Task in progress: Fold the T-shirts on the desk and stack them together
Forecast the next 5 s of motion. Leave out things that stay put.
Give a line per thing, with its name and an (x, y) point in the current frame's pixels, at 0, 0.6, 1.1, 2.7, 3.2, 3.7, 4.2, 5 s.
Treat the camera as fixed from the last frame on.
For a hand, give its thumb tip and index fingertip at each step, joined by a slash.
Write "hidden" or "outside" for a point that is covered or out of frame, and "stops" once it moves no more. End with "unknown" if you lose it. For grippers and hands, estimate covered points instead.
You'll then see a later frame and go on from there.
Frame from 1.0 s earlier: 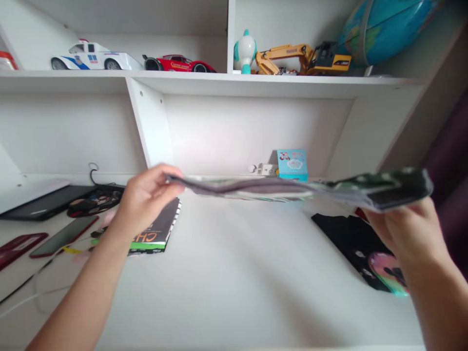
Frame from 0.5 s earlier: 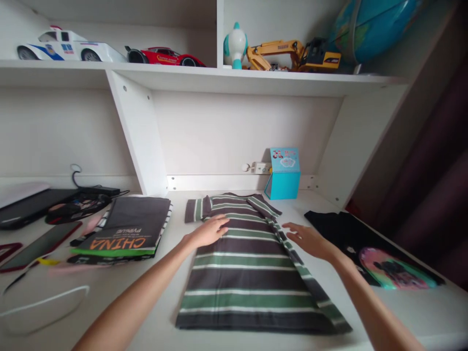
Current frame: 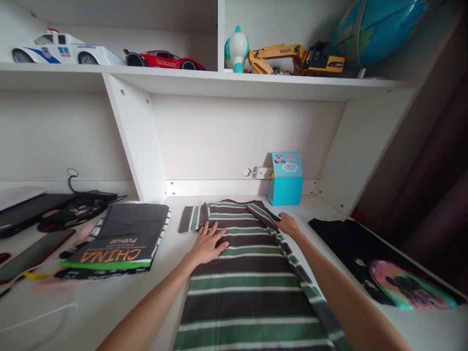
green and gray striped T-shirt: (247, 268) (253, 263) (248, 263) (258, 260) (264, 266) (262, 265) (257, 261) (255, 261)
right hand: (275, 220)/(279, 217) (302, 213)/(306, 209) (250, 239)/(252, 225) unknown

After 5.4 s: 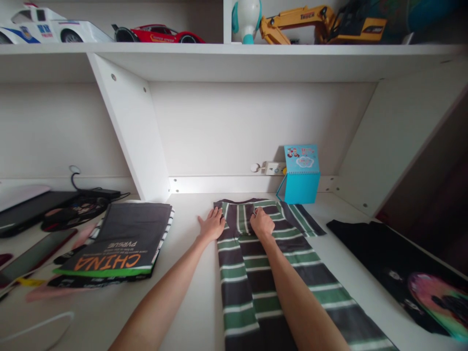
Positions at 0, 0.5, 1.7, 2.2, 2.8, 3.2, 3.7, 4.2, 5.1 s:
green and gray striped T-shirt: (265, 268) (265, 272) (271, 269) (272, 269) (269, 272) (256, 280) (262, 282) (261, 279) (250, 260)
left hand: (225, 218)/(224, 209) (225, 218)/(224, 209) (224, 217)/(226, 209) (233, 226)/(235, 217) (232, 225)/(232, 210) (225, 217)/(229, 206) (223, 217)/(231, 213) (228, 219)/(229, 218) (224, 217)/(226, 213)
right hand: (256, 216)/(256, 214) (244, 210)/(244, 205) unknown

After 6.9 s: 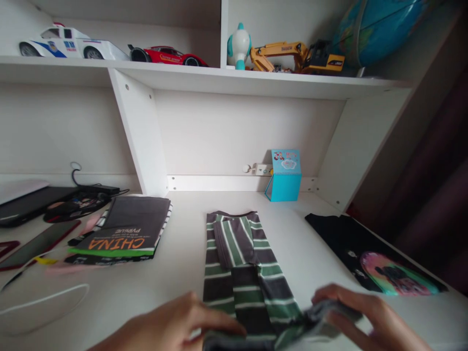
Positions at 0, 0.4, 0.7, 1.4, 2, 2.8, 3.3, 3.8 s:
green and gray striped T-shirt: (244, 275) (241, 244) (240, 245) (240, 246) (257, 242) (251, 248) stops
left hand: (223, 341)/(242, 336) (220, 213)/(217, 214) (218, 212)/(216, 212) (217, 212)/(216, 208) (210, 218)/(219, 215) (228, 246)/(225, 227) (227, 245)/(224, 231) (226, 246)/(223, 234)
right hand: (328, 317)/(311, 305) (251, 209)/(253, 212) (252, 209)/(252, 212) (253, 211)/(259, 213) (263, 285)/(247, 265) (269, 244)/(263, 235) (265, 241)/(267, 227) (271, 240)/(273, 238)

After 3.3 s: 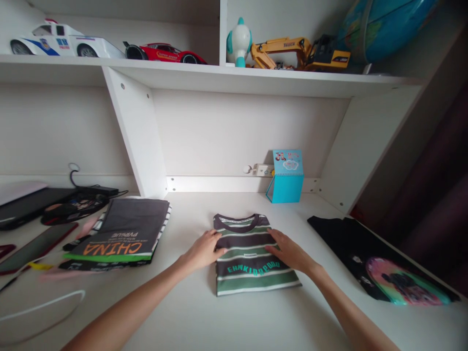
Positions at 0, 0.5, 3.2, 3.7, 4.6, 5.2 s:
green and gray striped T-shirt: (251, 253) (252, 256) hidden hidden (391, 273) (391, 273)
dark gray T-shirt with CHINA print: (124, 228) (124, 228) (128, 228) (125, 229) (267, 273) (277, 254)
left hand: (227, 249)/(224, 235) (226, 251)/(223, 237) (150, 206)/(152, 204) (156, 206)/(157, 208) (226, 244)/(228, 250) (244, 268)/(257, 250)
right hand: (267, 245)/(268, 230) (272, 244)/(274, 242) unknown

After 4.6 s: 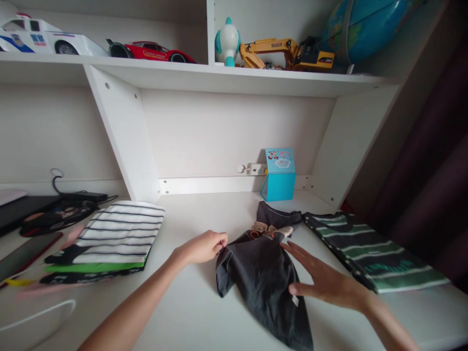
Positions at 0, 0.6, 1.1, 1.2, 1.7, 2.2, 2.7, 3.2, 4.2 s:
dark gray T-shirt with CHINA print: (263, 273) (272, 253) (267, 264) (257, 262) (248, 213) (253, 267) (256, 268) (251, 219) (234, 247)
left hand: (221, 246)/(224, 252) (241, 269)/(252, 250) (183, 184)/(186, 178) (192, 175)/(192, 176) (177, 224)/(191, 220) (233, 298)/(253, 317) (276, 249)/(284, 249) (215, 187)/(213, 185) (181, 289)/(201, 269)
right hand: (291, 288)/(281, 248) (285, 273)/(270, 261) (353, 197)/(353, 190) (317, 183)/(318, 182) (355, 236)/(332, 218) (313, 275)/(290, 268) (273, 263)/(282, 240) (321, 228)/(314, 224) (303, 245)/(297, 251)

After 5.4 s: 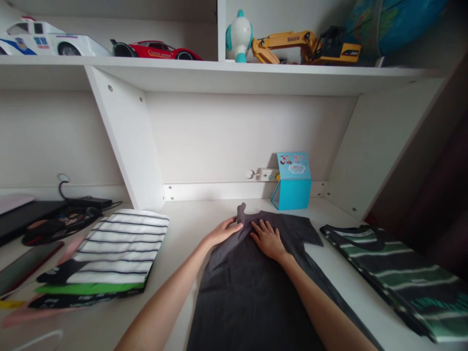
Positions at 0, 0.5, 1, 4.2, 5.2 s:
dark gray T-shirt with CHINA print: (260, 283) (260, 291) (259, 293) (272, 281) (268, 285)
left hand: (241, 225)/(244, 218) (236, 230)/(237, 232) (246, 235)/(249, 235) (236, 234)/(232, 223) (238, 235)/(233, 223)
right hand: (253, 234)/(254, 223) (260, 242)/(255, 228) (260, 242)/(254, 229) unknown

